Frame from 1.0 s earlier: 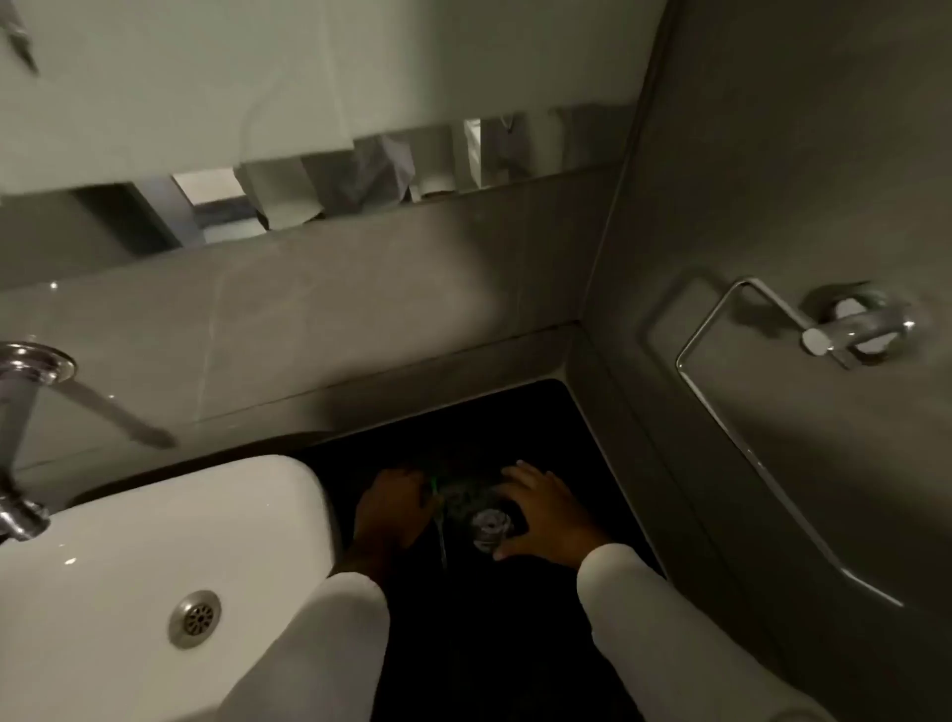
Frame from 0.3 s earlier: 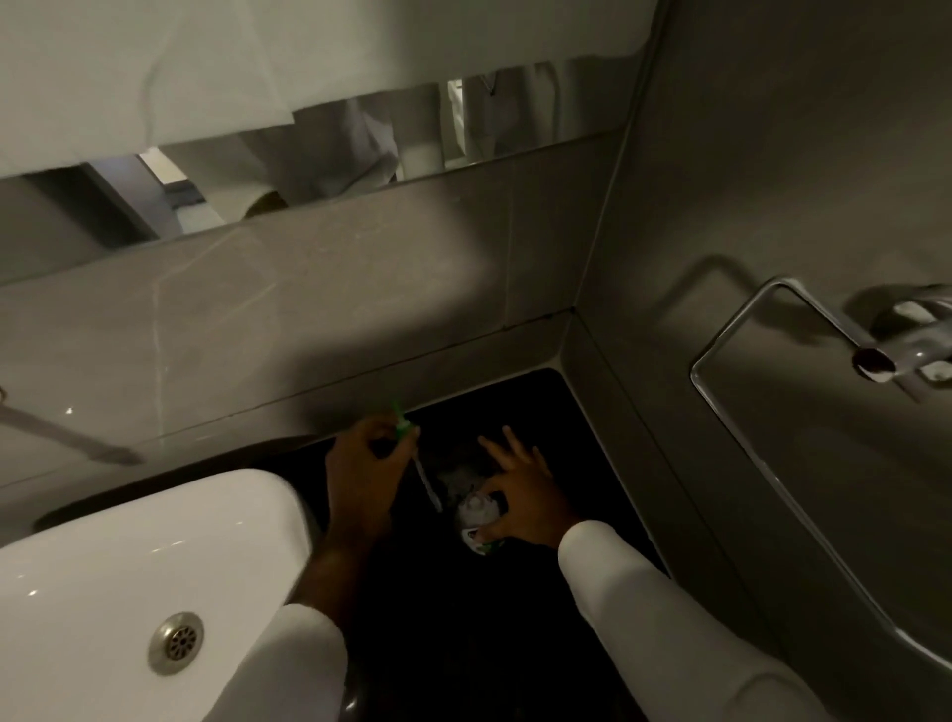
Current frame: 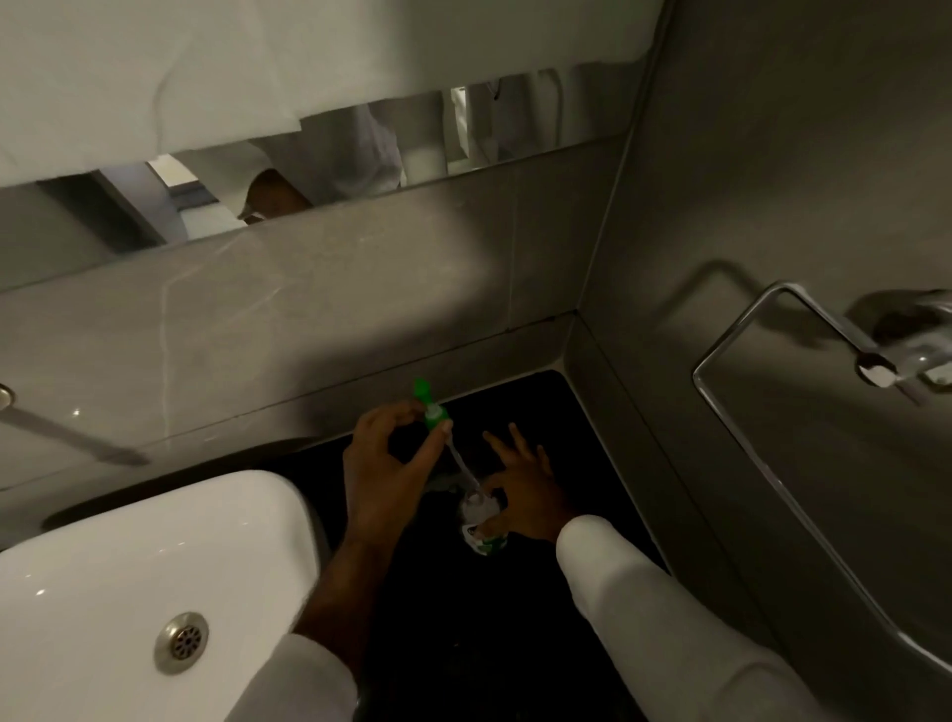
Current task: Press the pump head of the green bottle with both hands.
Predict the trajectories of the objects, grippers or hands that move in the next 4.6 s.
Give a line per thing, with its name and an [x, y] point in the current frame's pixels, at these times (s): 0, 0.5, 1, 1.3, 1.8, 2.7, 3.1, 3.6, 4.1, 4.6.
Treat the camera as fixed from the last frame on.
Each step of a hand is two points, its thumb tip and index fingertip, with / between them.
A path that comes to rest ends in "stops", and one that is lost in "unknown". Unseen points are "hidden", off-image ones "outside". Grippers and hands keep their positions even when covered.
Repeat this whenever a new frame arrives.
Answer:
green pump head with dip tube: [434, 414] [471, 469] [481, 489] [478, 489] [484, 489] [492, 495] [481, 495] [481, 496] [484, 510] [490, 539]
left hand: [446, 426]/[427, 410] [470, 493]/[467, 478] [478, 506]/[482, 465] [483, 508]/[472, 466] [498, 512]/[472, 467] [490, 513]/[493, 496] [493, 514]/[481, 499] [488, 516]/[484, 493] [491, 526]/[487, 480] [488, 543]/[491, 506]
right hand: [476, 528]/[485, 506] [477, 530]/[483, 480] [479, 530]/[488, 465] [477, 529]/[486, 473] [477, 531]/[484, 485] [480, 533]/[486, 477] [477, 531]/[483, 501] [478, 531]/[481, 497] [479, 538]/[482, 504] [484, 554]/[484, 517]

